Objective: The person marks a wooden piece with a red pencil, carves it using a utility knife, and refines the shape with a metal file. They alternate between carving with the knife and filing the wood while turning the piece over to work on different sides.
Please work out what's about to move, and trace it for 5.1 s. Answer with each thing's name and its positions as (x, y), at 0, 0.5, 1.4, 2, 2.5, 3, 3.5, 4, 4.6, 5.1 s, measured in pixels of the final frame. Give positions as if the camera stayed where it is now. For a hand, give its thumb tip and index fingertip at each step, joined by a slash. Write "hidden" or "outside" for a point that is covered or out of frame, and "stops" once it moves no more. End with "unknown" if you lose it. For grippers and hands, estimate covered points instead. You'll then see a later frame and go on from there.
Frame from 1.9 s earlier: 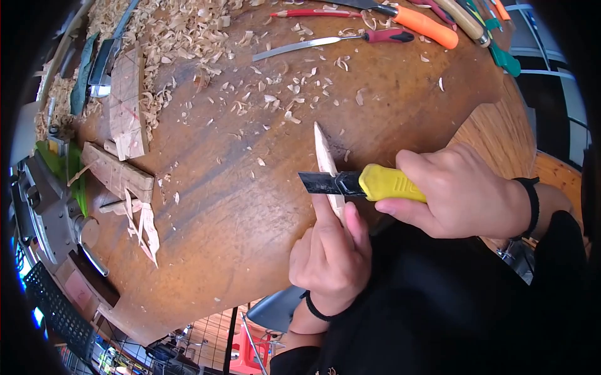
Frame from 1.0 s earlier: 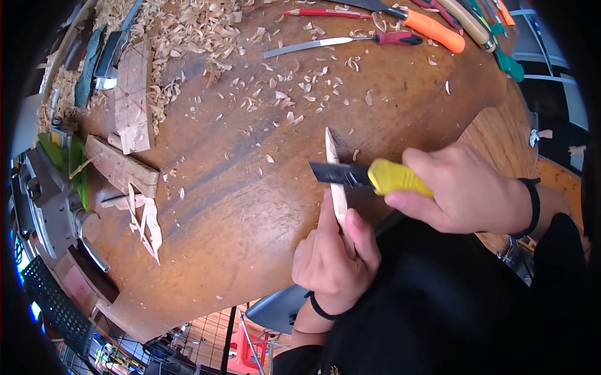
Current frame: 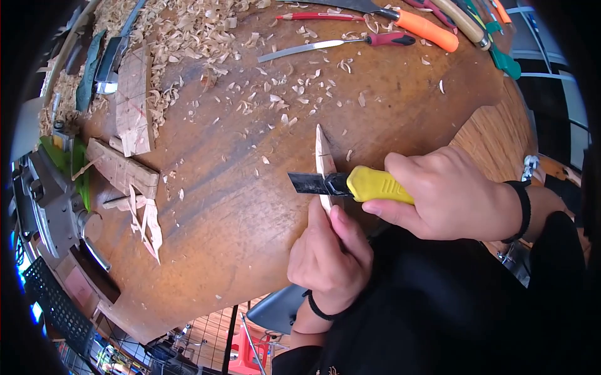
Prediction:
pointed carved wooden piece: (327, 172) (325, 175) (327, 178) (329, 176) (290, 197) (235, 232) (258, 209) (271, 201) (279, 199) (286, 193)
yellow utility knife: (365, 184) (378, 186) (361, 149) (367, 162) (410, 139) (396, 142) (388, 134) (387, 129) (385, 131) (384, 135)
left hand: (336, 205)/(312, 192) (335, 205)/(312, 187) (332, 207)/(305, 187) (332, 207)/(306, 191) (318, 219)/(284, 212) (283, 254)/(275, 239) (291, 247)/(284, 230) (299, 242)/(292, 224) (304, 241)/(294, 222) (307, 235)/(292, 218)
right hand: (369, 213)/(407, 187) (377, 208)/(413, 186) (363, 176)/(402, 160) (371, 185)/(404, 164) (426, 160)/(394, 160) (407, 169)/(392, 165) (398, 164)/(390, 161) (387, 165)/(385, 161) (384, 166)/(386, 161) (383, 180)/(383, 163)

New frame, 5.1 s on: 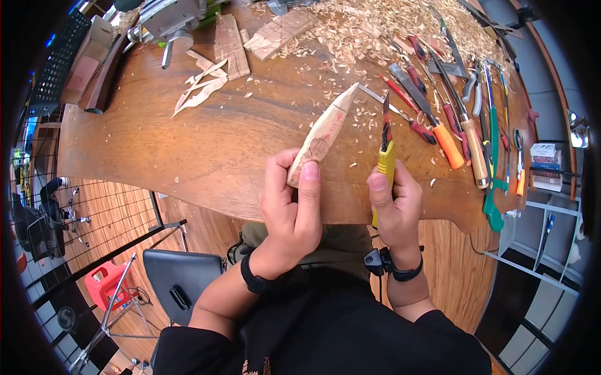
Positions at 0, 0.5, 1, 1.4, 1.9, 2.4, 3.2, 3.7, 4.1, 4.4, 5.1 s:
pointed carved wooden piece: (322, 137) (325, 138) (318, 157) (313, 152) (323, 165) (320, 159) (322, 148) (326, 152) (321, 159) stops
yellow utility knife: (386, 159) (376, 165) (368, 163) (365, 161) (359, 159) (351, 140) (332, 157) (336, 154) (357, 172) (354, 191) (352, 192)
left hand: (310, 167)/(306, 156) (312, 165)/(310, 155) (314, 168)/(305, 156) (306, 174)/(294, 161) (315, 187)/(302, 169) (316, 188)/(309, 168) (293, 170)/(293, 160) (303, 172)/(294, 161) (315, 181)/(302, 163) (313, 181)/(301, 165) (312, 183)/(301, 172)
right hand: (371, 176)/(371, 182) (355, 188)/(365, 181) (352, 188)/(364, 177) (347, 187)/(362, 180) (339, 181)/(358, 173) (334, 165)/(352, 158) (330, 184)/(348, 166) (329, 181)/(347, 166) (342, 195)/(355, 175) (344, 209)/(364, 197) (339, 208)/(368, 208)

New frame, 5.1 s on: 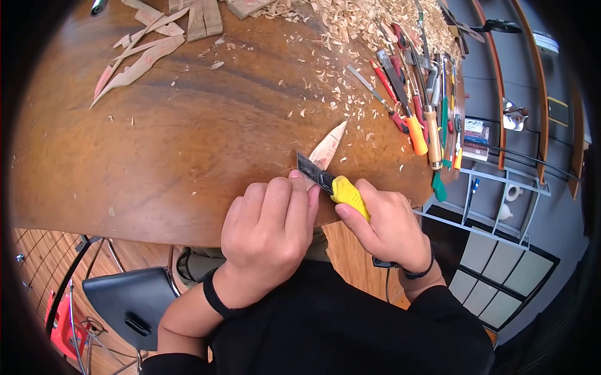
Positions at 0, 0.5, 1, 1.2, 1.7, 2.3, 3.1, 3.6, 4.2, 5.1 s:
yellow utility knife: (343, 190) (348, 199) (347, 200) (340, 189) (343, 202) (340, 201) (338, 192) (340, 195) (344, 200) (349, 201)
left hand: (308, 188)/(294, 176) (309, 187)/(299, 180) (312, 188)/(304, 182) (312, 191)/(306, 183) (306, 190)/(298, 184) (305, 188)/(297, 183) (306, 191)/(300, 184) (309, 189)/(300, 184) (310, 191)/(302, 187) (312, 193)/(306, 185)
right hand: (335, 210)/(359, 205) (338, 217)/(362, 211) (338, 217)/(363, 212) (335, 207)/(358, 203) (342, 220)/(362, 214) (341, 219)/(359, 213) (339, 212)/(360, 209) (340, 214)/(360, 212) (342, 216)/(362, 214) (347, 215)/(368, 214)

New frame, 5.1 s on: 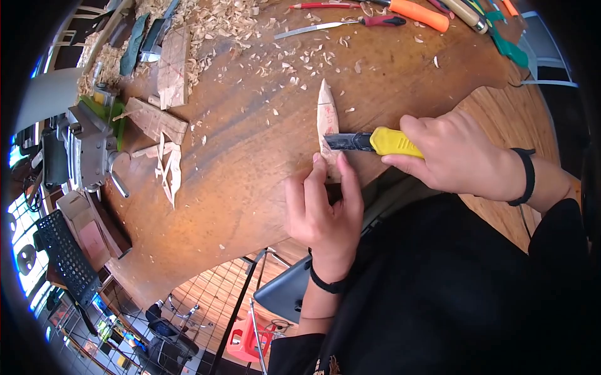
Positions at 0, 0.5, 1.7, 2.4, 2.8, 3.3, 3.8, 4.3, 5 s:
pointed carved wooden piece: (328, 130) (330, 129) (332, 124) (344, 129) stops
yellow utility knife: (386, 142) (385, 139) (374, 131) (401, 82) (402, 140) (386, 134) (392, 120) (391, 134) (387, 91)
left hand: (338, 160)/(322, 160) (338, 156)/(324, 163) (344, 152)/(330, 156) (350, 155)/(336, 160) stops
right hand: (389, 160)/(420, 142) (390, 157)/(419, 139) (385, 152)/(414, 130) (402, 100)/(426, 90) (409, 160)/(434, 139) (394, 152)/(420, 132) (399, 139)/(424, 122) (398, 154)/(425, 134) (388, 118)/(417, 109)

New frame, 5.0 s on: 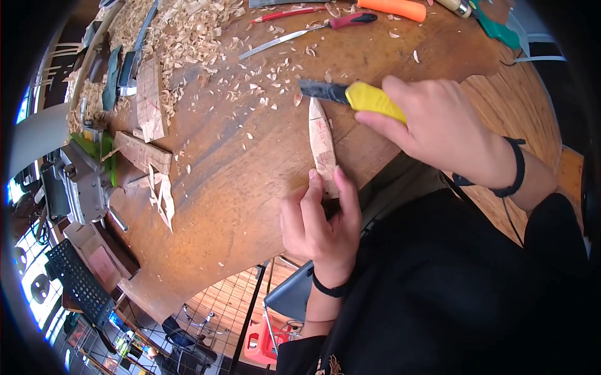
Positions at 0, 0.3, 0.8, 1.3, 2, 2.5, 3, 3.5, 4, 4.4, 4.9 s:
pointed carved wooden piece: (321, 142) (317, 142) (323, 140) (310, 148) (322, 147) (323, 143) (319, 143) (324, 144) (318, 145) (314, 139) (312, 140)
yellow utility knife: (362, 97) (368, 132) (373, 148) (374, 151) (369, 120) (377, 156) (374, 156) (364, 106) (370, 62) (376, 67) (353, 82)
left hand: (334, 171)/(317, 178) (333, 172)/(316, 175) (335, 167)/(307, 159) (324, 172)/(293, 168) (327, 169)/(297, 157) (328, 167)/(299, 155) (324, 166)/(297, 154) (323, 171)/(309, 160) (325, 168)/(296, 164) stops
right hand: (365, 128)/(398, 112) (374, 149)/(404, 124) (378, 171)/(409, 143) (379, 175)/(409, 147) (370, 147)/(404, 133) (380, 180)/(412, 162) (376, 178)/(409, 159) (365, 127)/(401, 117) (355, 99)/(364, 103) (377, 97)/(352, 89) (370, 78)/(335, 93)

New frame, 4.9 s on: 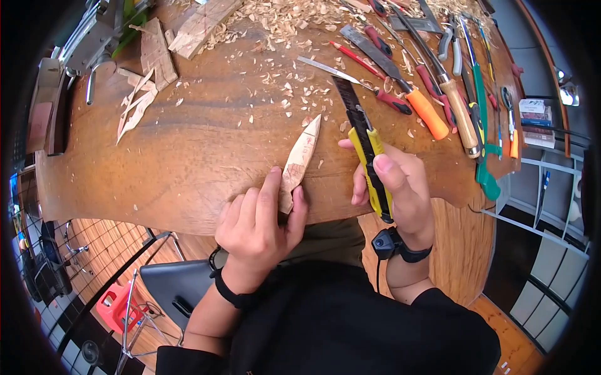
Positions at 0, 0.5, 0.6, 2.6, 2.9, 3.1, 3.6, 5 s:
right hand: (383, 152)/(344, 142) (376, 155)/(342, 144) (376, 155)/(342, 143) (373, 160)/(342, 146) stops

